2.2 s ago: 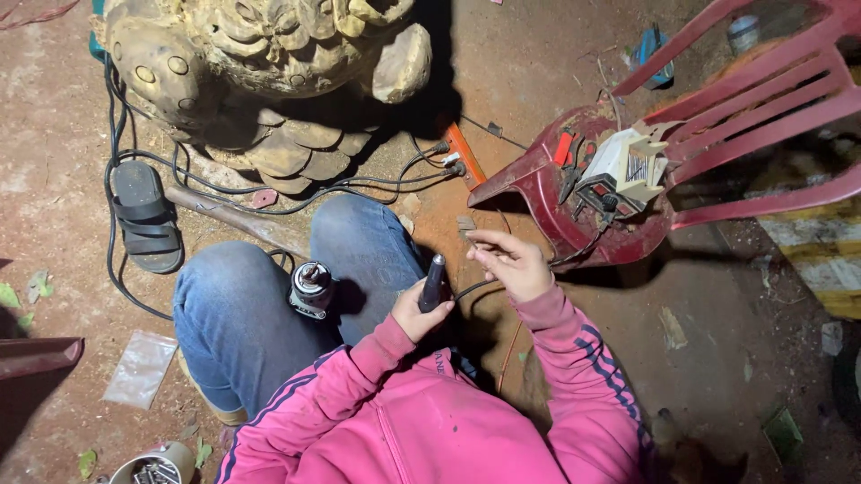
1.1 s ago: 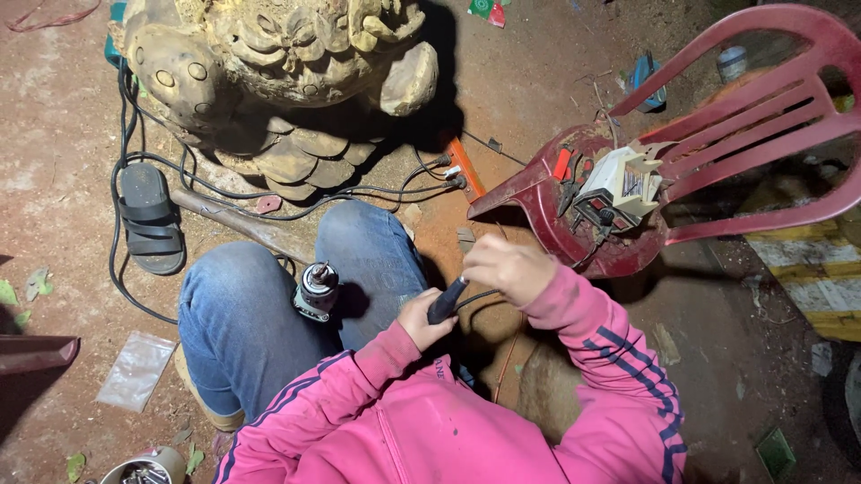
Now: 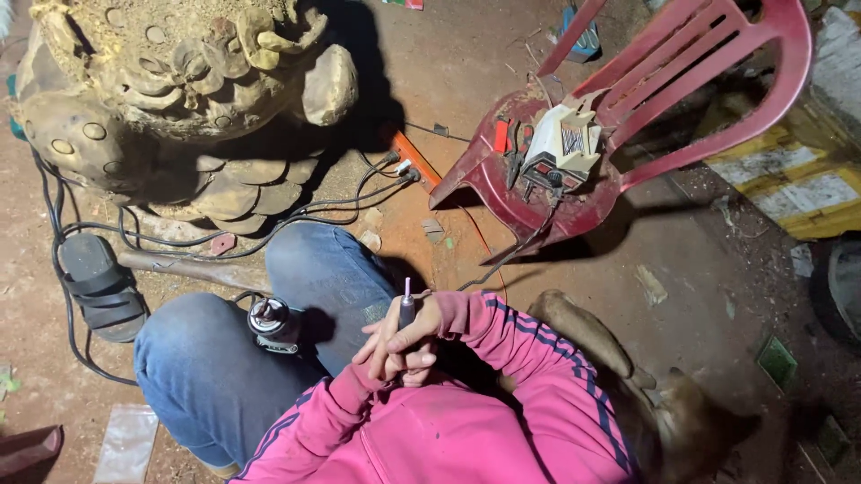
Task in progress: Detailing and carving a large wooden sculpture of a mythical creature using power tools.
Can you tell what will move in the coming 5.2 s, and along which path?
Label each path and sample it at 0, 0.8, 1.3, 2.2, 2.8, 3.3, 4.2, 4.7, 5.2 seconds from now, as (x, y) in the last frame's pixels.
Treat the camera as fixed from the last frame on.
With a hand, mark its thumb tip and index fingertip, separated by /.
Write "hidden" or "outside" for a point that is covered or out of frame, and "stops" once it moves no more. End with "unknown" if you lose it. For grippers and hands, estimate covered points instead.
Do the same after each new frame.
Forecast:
black rotary handpiece: (406, 320) (414, 309) (398, 296) (397, 291) (384, 287) (377, 282) (392, 290) (337, 317) (325, 310)
pink grinding stone bit: (408, 285) (416, 266) (397, 247) (396, 240) (370, 236) (359, 234) (369, 236) (294, 277) (280, 268)
electric die grinder with carving bit: (273, 325) (273, 325) (273, 325) (273, 325) (273, 325) (273, 325) (273, 325) (270, 297) (265, 289)
left hand: (411, 358)/(425, 346) (436, 348)/(421, 351) (424, 326)/(408, 340) (422, 323)/(410, 332) (414, 313)/(402, 326) (409, 304)/(397, 316) (385, 320)/(376, 323) (282, 287)/(273, 263) (272, 282)/(270, 259)
right hand: (389, 341)/(382, 358) (447, 291)/(409, 270) (568, 165)/(559, 174) (573, 167)/(569, 167) (568, 173)/(561, 179) (570, 165)/(563, 164) (385, 269)/(370, 270) (329, 303)/(307, 274) (311, 291)/(298, 290)

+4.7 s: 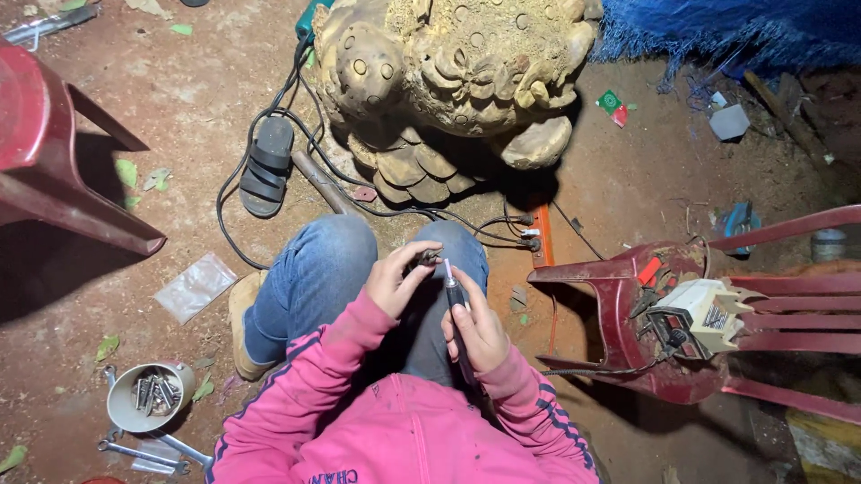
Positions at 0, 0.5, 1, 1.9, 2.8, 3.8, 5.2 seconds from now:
black rotary handpiece: (459, 320) (448, 309) (446, 306) (445, 304) stops
pink grinding stone bit: (448, 268) (437, 252) (437, 250) (438, 246) stops
right hand: (463, 306)/(456, 272) (450, 287)/(434, 277) (449, 283)/(433, 275) (448, 281)/(433, 272) (451, 281)/(438, 272) stops

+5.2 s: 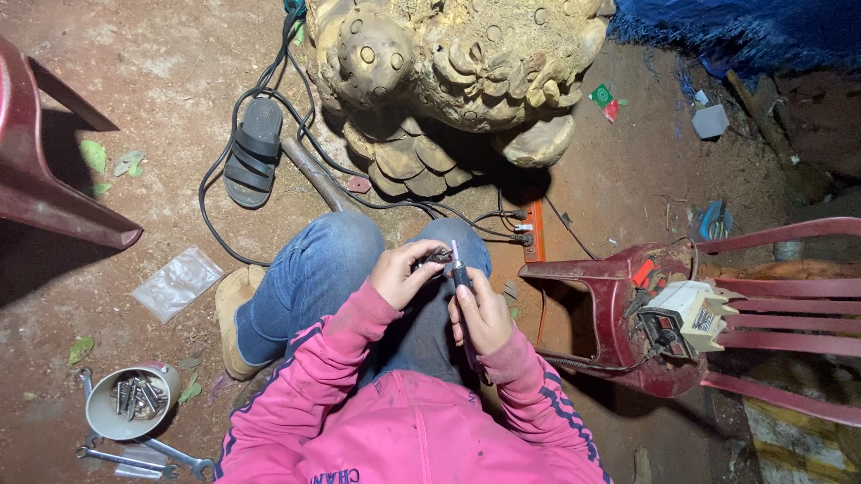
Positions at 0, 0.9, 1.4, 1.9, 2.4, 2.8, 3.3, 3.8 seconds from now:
black rotary handpiece: (463, 309) (464, 309) (462, 311) (464, 313) (452, 294) (448, 286) stops
pink grinding stone bit: (455, 249) (456, 249) (452, 252) (458, 254) (453, 230) (445, 224) stops
electric die grinder with carving bit: (426, 262) (427, 262) (427, 262) (430, 252) (427, 234) stops
left hand: (442, 268)/(448, 252) (443, 269)/(449, 250) (443, 267)/(448, 250) (444, 255)/(449, 239) (440, 236)/(448, 220) stops
right hand: (467, 287)/(451, 277) (468, 288)/(452, 279) (465, 289)/(449, 282) (467, 291)/(453, 284) (458, 261)/(445, 261) (450, 255)/(438, 257) stops

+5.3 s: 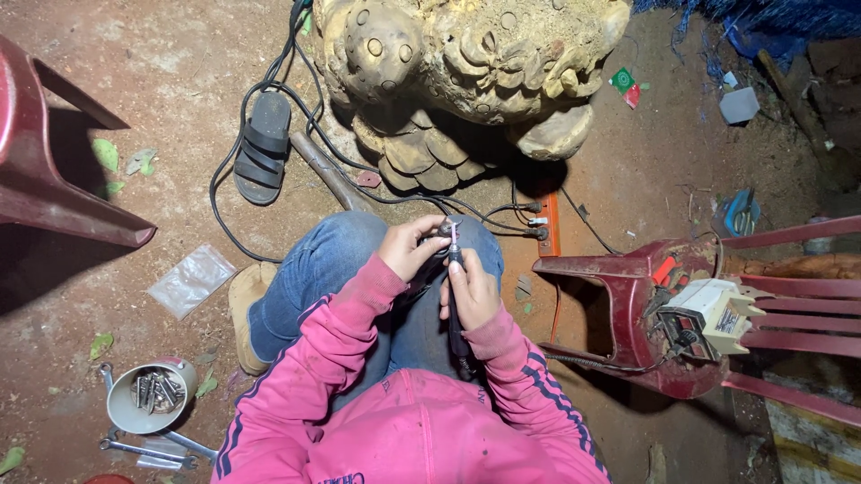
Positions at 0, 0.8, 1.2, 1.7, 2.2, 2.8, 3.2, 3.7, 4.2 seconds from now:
black rotary handpiece: (455, 297) (460, 294) (462, 293) (462, 293) (462, 293) (461, 293) (456, 297) (459, 299) (474, 322)
pink grinding stone bit: (453, 233) (460, 230) (462, 228) (461, 228) (461, 228) (459, 228) (452, 232) (455, 235) (474, 257)
left hand: (450, 242)/(454, 225) (449, 244)/(454, 225) (449, 244)/(454, 226) (450, 243)/(455, 225) (450, 244)/(455, 226) (449, 244)/(453, 226) (448, 243)/(453, 225) (449, 247)/(454, 228) (457, 265)/(455, 236)
right hand: (458, 264)/(446, 266) (464, 261)/(451, 263) (466, 261)/(454, 261) (465, 261)/(454, 262) (466, 260)/(453, 262) (464, 260)/(453, 262) (459, 265)/(448, 267) (461, 268)/(449, 269) (479, 289)/(464, 290)

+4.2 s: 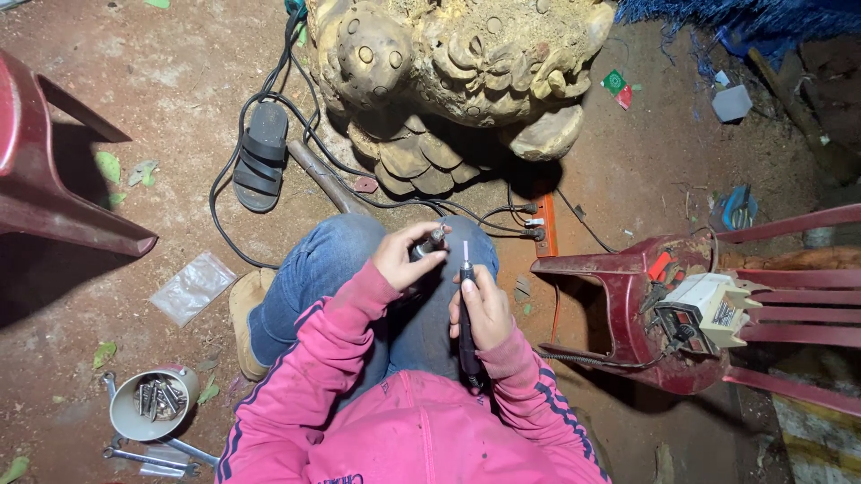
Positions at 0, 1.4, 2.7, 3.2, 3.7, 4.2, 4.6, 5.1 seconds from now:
black rotary handpiece: (467, 313) (456, 295) stops
pink grinding stone bit: (465, 250) (452, 238) (451, 236) (450, 235) (446, 237) (449, 236) stops
right hand: (471, 281)/(457, 283) (458, 269)/(448, 270) stops

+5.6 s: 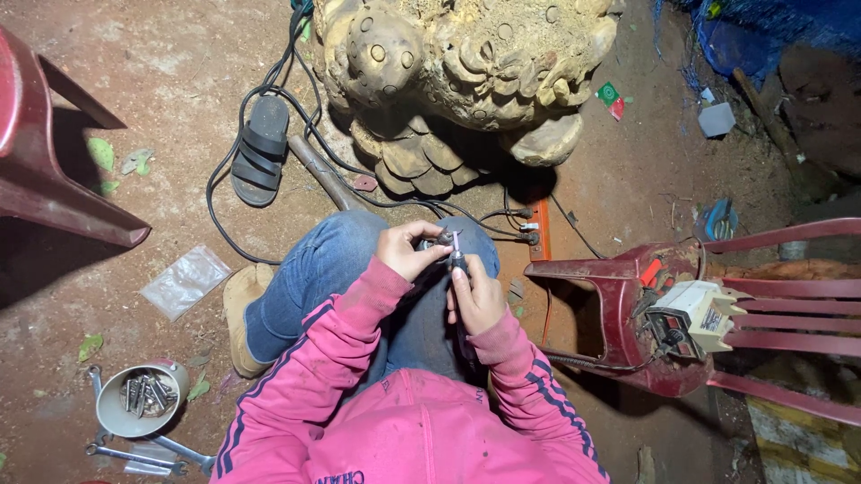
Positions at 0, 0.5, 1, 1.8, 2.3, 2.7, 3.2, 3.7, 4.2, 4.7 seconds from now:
right hand: (461, 271)/(451, 273) (461, 273)/(450, 274) (460, 272)/(449, 274) (466, 270)/(455, 270) (466, 269)/(456, 268) (467, 269)/(457, 270) (467, 270)/(457, 271) (471, 267)/(460, 269) (476, 270)/(466, 263) (464, 272)/(462, 241)

